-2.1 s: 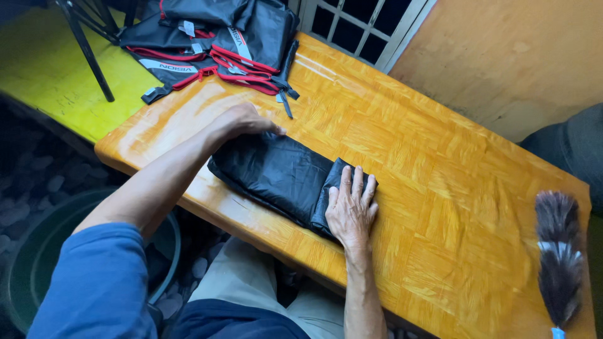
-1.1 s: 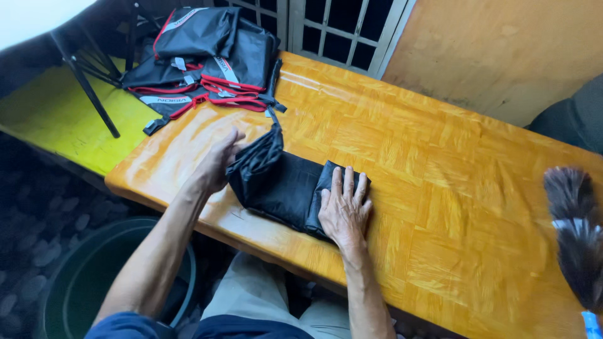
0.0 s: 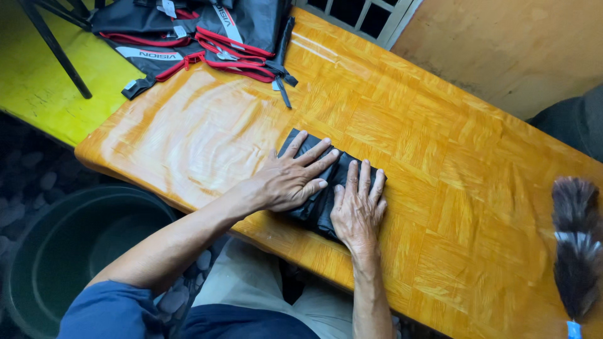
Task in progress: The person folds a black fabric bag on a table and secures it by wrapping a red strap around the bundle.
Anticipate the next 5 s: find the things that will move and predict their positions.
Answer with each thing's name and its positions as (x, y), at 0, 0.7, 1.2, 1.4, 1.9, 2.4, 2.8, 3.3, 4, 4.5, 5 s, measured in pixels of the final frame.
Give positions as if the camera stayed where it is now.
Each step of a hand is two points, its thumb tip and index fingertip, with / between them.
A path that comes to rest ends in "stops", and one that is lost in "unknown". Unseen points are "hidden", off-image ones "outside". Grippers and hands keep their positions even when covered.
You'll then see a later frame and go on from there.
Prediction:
folded black fabric bag: (325, 186) (327, 191) (327, 189) (327, 190) (329, 189) (327, 189) (332, 192) (323, 182) (310, 174) (291, 175) (289, 173)
left hand: (323, 182)/(337, 155) (329, 186)/(337, 160) (334, 191)/(344, 161) (333, 192)/(342, 163) (335, 189)/(341, 162) (331, 190)/(348, 164) (330, 190)/(345, 161) (326, 188)/(336, 155) (308, 183)/(313, 173) (283, 187)/(292, 184) (271, 136)/(268, 135)
right hand: (339, 189)/(352, 164) (339, 189)/(352, 164) (338, 189)/(351, 164) (339, 190)/(350, 162) (340, 188)/(348, 162) (339, 189)/(348, 165) (351, 195)/(391, 171) (379, 170)/(364, 155) (337, 149)/(347, 134) (301, 139)/(317, 121) (277, 141)/(298, 121)

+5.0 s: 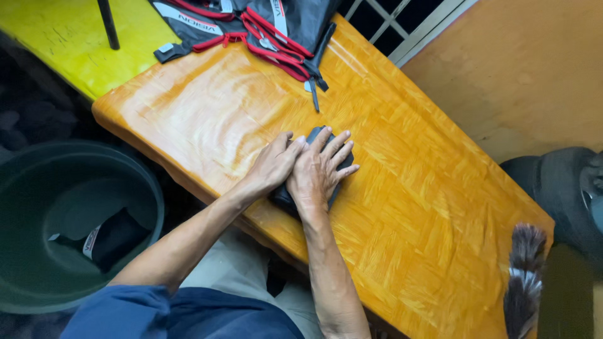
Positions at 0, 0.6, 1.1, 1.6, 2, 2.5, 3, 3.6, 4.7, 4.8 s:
folded black fabric bag: (309, 177) (329, 204) (367, 223) (356, 214) (352, 216) (351, 213) (349, 209) (354, 211) (349, 197) (349, 198)
left hand: (303, 139)/(292, 135) (349, 200)/(336, 155) (355, 243)/(338, 194) (358, 224)/(347, 185) (359, 219)/(353, 192) (363, 217)/(344, 170) (360, 213)/(350, 191) (357, 195)/(341, 149) (361, 183)/(360, 161) (358, 180)/(358, 160)
right hand: (305, 145)/(328, 129) (383, 182)/(387, 171) (377, 256)/(388, 210) (334, 226)/(372, 214) (332, 226)/(355, 219) (340, 173)/(360, 196) (340, 192)/(363, 212) (353, 127)/(353, 146) (363, 183)/(369, 169) (353, 178)/(363, 167)

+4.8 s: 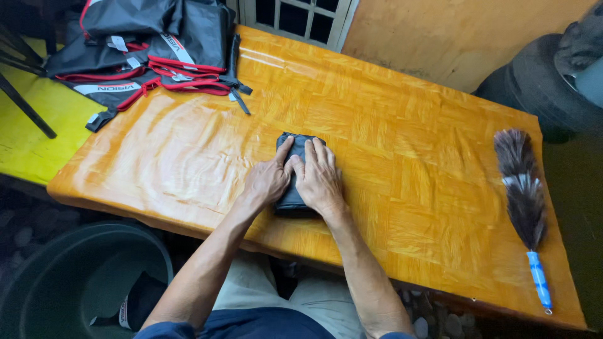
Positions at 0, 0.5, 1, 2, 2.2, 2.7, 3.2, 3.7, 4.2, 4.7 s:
folded black fabric bag: (299, 176) (295, 181) (296, 178) (291, 176) (288, 179) (308, 186) (298, 190) (292, 190) (309, 183) (296, 188)
left hand: (293, 156)/(292, 139) (299, 157)/(301, 136) (295, 158)/(297, 134) (293, 146)/(274, 143) (285, 149)/(266, 139) (292, 169)/(289, 142) (299, 146)/(291, 146) (294, 138)/(287, 148) (306, 137)/(307, 144) (306, 136)/(313, 133)
right hand: (294, 157)/(305, 143) (298, 152)/(304, 149) (294, 154)/(305, 142) (291, 157)/(312, 132) (280, 166)/(303, 141) (304, 197)/(299, 158) (297, 165)/(308, 157) (286, 156)/(303, 164) (287, 129)/(294, 117) (201, 65)/(211, 56)

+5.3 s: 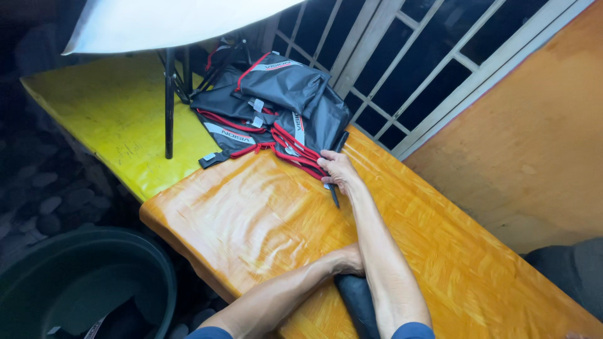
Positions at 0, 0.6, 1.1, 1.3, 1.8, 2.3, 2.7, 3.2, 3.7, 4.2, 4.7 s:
folded black fabric bag: (360, 298) (374, 322) outside outside outside outside outside outside outside outside outside
dark pouch with red zipper: (318, 127) (327, 210) (341, 233) (341, 233) (335, 228) (389, 252) (408, 264) (392, 280) (434, 282) (466, 309) outside
left hand: (395, 252)/(392, 251) (403, 269)/(400, 265) (418, 303)/(404, 302) (398, 277)/(388, 259) (366, 253)/(362, 248) (405, 269)/(400, 263) (406, 283)/(418, 283) (420, 295)/(423, 290) (425, 329)/(431, 327) outside/(428, 306) outside
right hand: (316, 158)/(323, 151) (362, 227)/(358, 229) (383, 335)/(379, 308) (387, 331)/(387, 313) (402, 331)/(398, 317) (405, 327)/(415, 309) (397, 336)/(420, 314) (402, 335)/(427, 291) (399, 320)/(434, 302) outside/(464, 332) outside

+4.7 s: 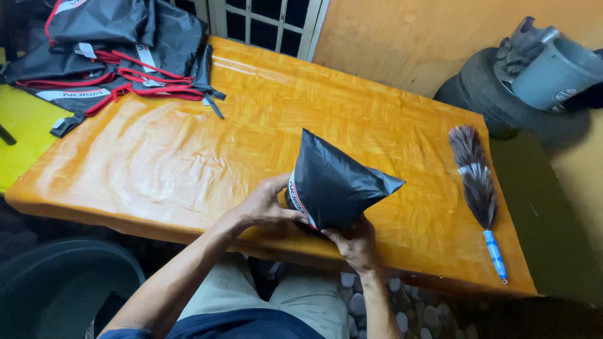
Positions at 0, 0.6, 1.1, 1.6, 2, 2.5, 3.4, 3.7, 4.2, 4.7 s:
folded black fabric bag: (317, 210) (318, 213) (319, 215) (319, 218) (322, 215) (317, 215) hidden hidden (330, 217) (320, 219)
dark pouch with red zipper: (336, 184) (320, 170) (319, 173) (321, 174) (317, 174) (315, 172) (322, 170) (322, 170) (323, 173) (323, 177)
left hand: (309, 220)/(309, 188) (306, 188)/(303, 162) (300, 209)/(296, 203) (297, 207)/(292, 206) (301, 210)/(302, 209) (307, 212)/(311, 200) (309, 215)/(314, 199) (320, 217)/(328, 193) (327, 207)/(326, 190) (313, 208)/(310, 193)
right hand: (324, 231)/(339, 211) (337, 204)/(341, 184) (330, 216)/(334, 208) (320, 224)/(340, 217) (318, 174)/(336, 154) (321, 216)/(332, 192) (315, 179)/(328, 157) (318, 168)/(328, 156) (332, 162)/(340, 149) (328, 226)/(329, 196)

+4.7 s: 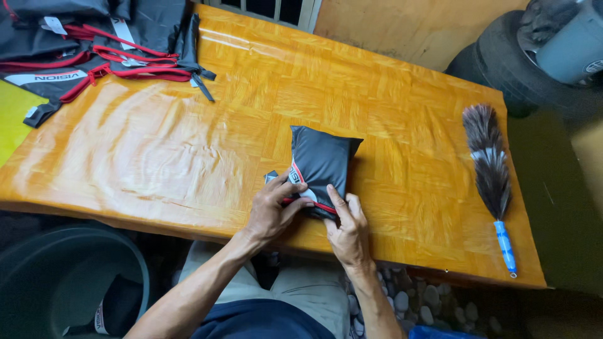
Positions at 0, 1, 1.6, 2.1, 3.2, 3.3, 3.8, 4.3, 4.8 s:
folded black fabric bag: (318, 213) (291, 209) (292, 210) (295, 215) (311, 221) (310, 220) (312, 223) (313, 223) hidden
left hand: (311, 202)/(307, 186) (278, 204)/(278, 190) (277, 201)/(278, 199) (281, 205)/(282, 199) (286, 203)/(292, 206) (287, 203)/(291, 205) (286, 200)/(290, 204) (290, 202)/(285, 210) (293, 201)/(295, 205)
right hand: (327, 218)/(328, 187) (289, 207)/(297, 197) (288, 207)/(295, 200) (286, 212)/(296, 202) (315, 156)/(320, 143) (315, 159)/(316, 143) (315, 154)/(321, 147) (309, 160)/(311, 146) (304, 216)/(315, 186)

